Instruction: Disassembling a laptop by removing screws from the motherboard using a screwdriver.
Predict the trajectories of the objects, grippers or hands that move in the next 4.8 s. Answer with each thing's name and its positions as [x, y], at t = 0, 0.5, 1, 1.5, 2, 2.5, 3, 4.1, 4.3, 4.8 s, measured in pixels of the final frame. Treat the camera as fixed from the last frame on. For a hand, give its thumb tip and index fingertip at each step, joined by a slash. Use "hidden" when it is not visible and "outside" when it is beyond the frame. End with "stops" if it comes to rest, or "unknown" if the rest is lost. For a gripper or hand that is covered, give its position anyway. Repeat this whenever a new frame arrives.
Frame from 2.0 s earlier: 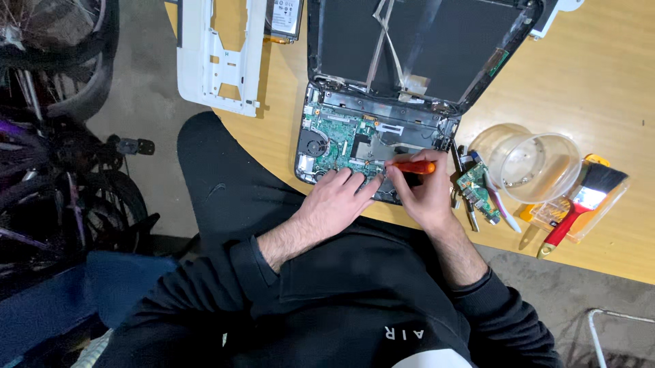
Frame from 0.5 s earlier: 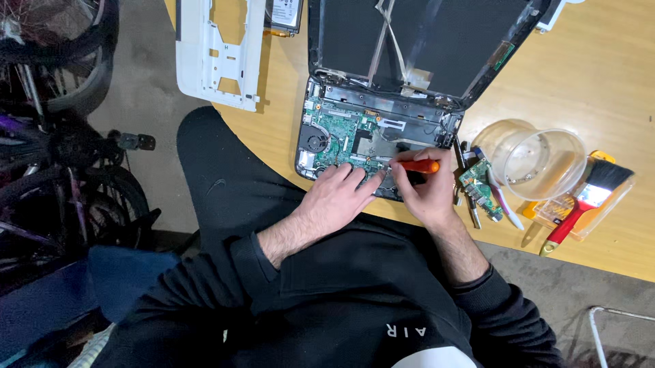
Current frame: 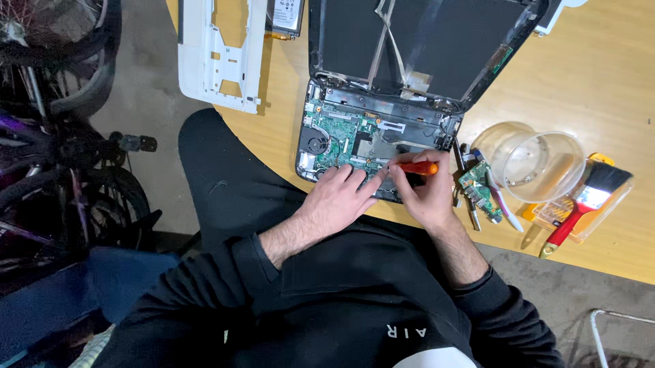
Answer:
orange-handled screwdriver: [416, 168] [416, 168] [416, 169] [417, 172] [413, 173] [414, 173] [416, 172] [420, 217] [414, 234] [378, 236]
left hand: [379, 200]/[379, 179] [377, 199]/[381, 175] [375, 197]/[381, 172] [373, 197]/[380, 171] [372, 196]/[378, 175] [372, 196]/[379, 175] [373, 197]/[380, 174] [371, 209]/[372, 211] [366, 231]/[367, 232] [338, 233]/[340, 230]
right hand: [390, 166]/[414, 161] [394, 165]/[414, 161] [394, 166]/[412, 162] [392, 168]/[411, 164] [390, 168]/[408, 167] [393, 168]/[410, 167] [394, 168]/[412, 166] [398, 221]/[416, 213] [402, 234]/[409, 229] [364, 241]/[372, 229]

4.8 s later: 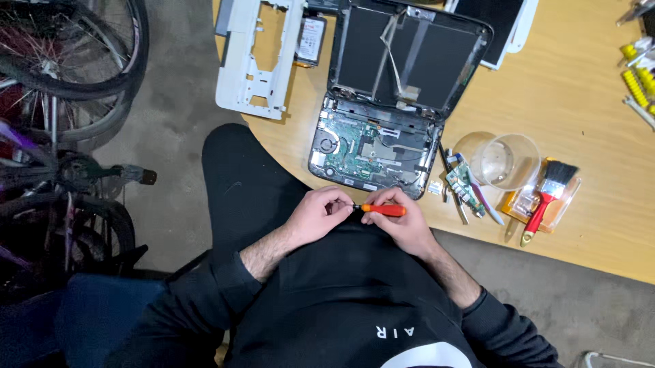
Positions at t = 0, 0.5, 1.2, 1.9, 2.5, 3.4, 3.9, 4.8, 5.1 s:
orange-handled screwdriver: [384, 210] [388, 204] [418, 202] [423, 199] [466, 216] [475, 218] [423, 205] [403, 189] [398, 174]
small wireless card with white label: [436, 187] [436, 187] [436, 187] [436, 187] [436, 187] [441, 199] [398, 203] [381, 178] [377, 167]
left hand: [349, 209]/[351, 207] [352, 205]/[353, 203] [357, 169]/[357, 147] [378, 149]/[374, 153] [421, 197]/[417, 194] [446, 202]/[449, 196] [397, 200]/[392, 182] [377, 185]/[379, 178] [372, 173]/[375, 173]
right hand: [372, 214]/[378, 204] [373, 207]/[384, 197] [401, 197]/[405, 190] [412, 193]/[412, 189] [473, 210]/[465, 208] [451, 206]/[461, 199] [395, 211]/[400, 191] [386, 187]/[386, 175] [381, 172]/[383, 165]

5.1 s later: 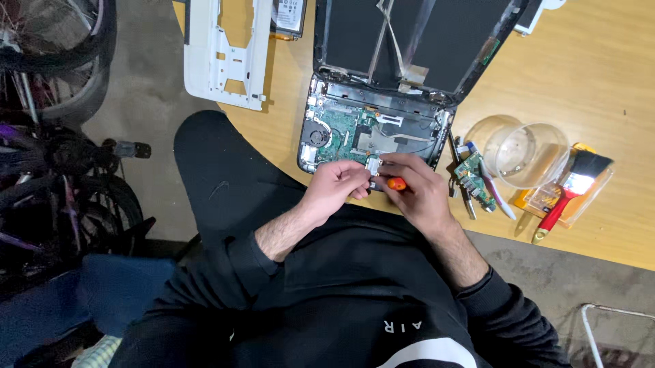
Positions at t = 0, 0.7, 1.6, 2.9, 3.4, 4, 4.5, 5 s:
orange-handled screwdriver: [395, 183] [399, 133] [385, 131] [389, 128] [385, 129] [387, 127] [382, 140] [405, 136]
small wireless card with white label: [374, 165] [371, 142] [365, 140] stops
left hand: [366, 175]/[370, 173] [355, 151]/[349, 153] [347, 146]/[339, 123] [347, 147]/[338, 123] [346, 146]/[336, 123] [346, 146]/[335, 121] [348, 147]/[334, 118] [352, 150]/[343, 120]
right hand: [376, 178]/[377, 173] [374, 147]/[378, 141] [369, 141]/[370, 130] [373, 139]/[371, 131] [371, 138]/[371, 126] [368, 140]/[375, 126] [374, 140]/[372, 128] [393, 143]/[391, 129]

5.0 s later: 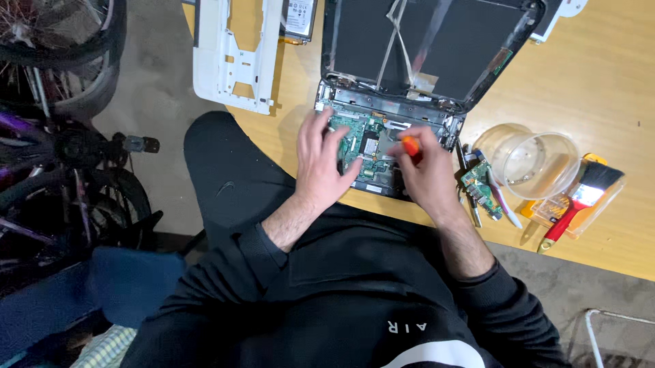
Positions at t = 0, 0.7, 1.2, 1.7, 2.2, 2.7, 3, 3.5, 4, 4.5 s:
orange-handled screwdriver: [410, 146] [425, 167] [432, 179] [497, 230] [589, 178] [578, 164] [595, 172] [462, 160] [420, 137] [427, 138]
left hand: [357, 158]/[348, 129] [378, 188]/[377, 154] [382, 197]/[381, 154] [390, 195]/[386, 155] [389, 194]/[386, 153] [389, 193]/[385, 154] [388, 193]/[385, 154] [379, 184]/[380, 152] [377, 179]/[377, 149] [378, 177]/[376, 148]
right hand: [398, 153]/[396, 139] [407, 164]/[401, 159] [420, 173]/[413, 170] [496, 226]/[478, 224] [566, 169]/[590, 172] [561, 158]/[585, 155] [581, 161]/[608, 160] [432, 157]/[460, 152] [399, 137]/[424, 125] [396, 140]/[436, 118]

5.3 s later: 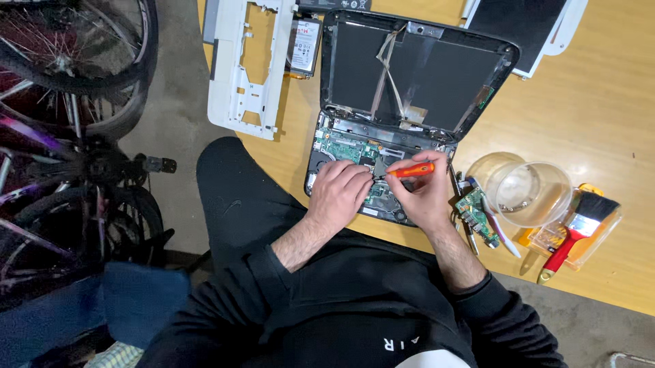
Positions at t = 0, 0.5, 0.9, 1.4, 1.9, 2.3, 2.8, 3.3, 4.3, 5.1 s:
orange-handled screwdriver: [412, 170] [412, 169] [410, 170] [416, 165] [410, 170] [407, 171] [405, 174] [406, 175] [406, 174] [397, 169]
left hand: [371, 180]/[371, 175] [371, 179]/[370, 176] [371, 179]/[370, 177] [374, 188]/[372, 176] [381, 206]/[368, 175] [381, 210]/[368, 175] [380, 206]/[369, 173] [376, 205]/[369, 173] stops
right hand: [388, 175]/[417, 158] [387, 174]/[416, 158] [385, 177]/[414, 160] [392, 167]/[418, 157] [387, 172]/[410, 157] [387, 172]/[406, 159] [385, 175]/[400, 165] [385, 175]/[402, 166] [385, 174]/[402, 166] [384, 167]/[393, 164]

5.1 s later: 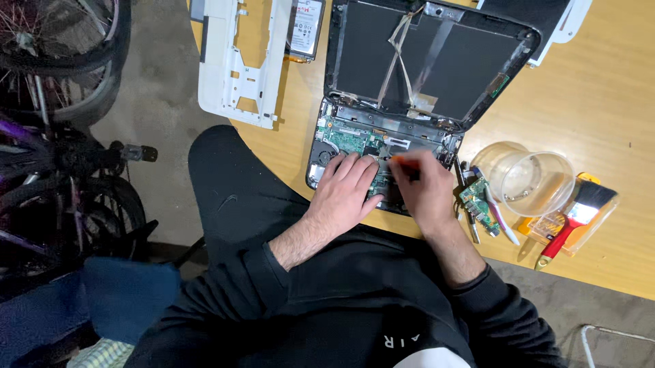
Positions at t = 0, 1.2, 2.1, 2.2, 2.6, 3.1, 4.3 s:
orange-handled screwdriver: [405, 162] hidden hidden [384, 165] [383, 162] [384, 160] [397, 165]
right hand: [392, 159]/[402, 156] [385, 161]/[405, 164] [377, 159]/[404, 172] [377, 166]/[398, 168] [377, 167]/[395, 165] [383, 162]/[395, 166] [392, 172]/[397, 164]

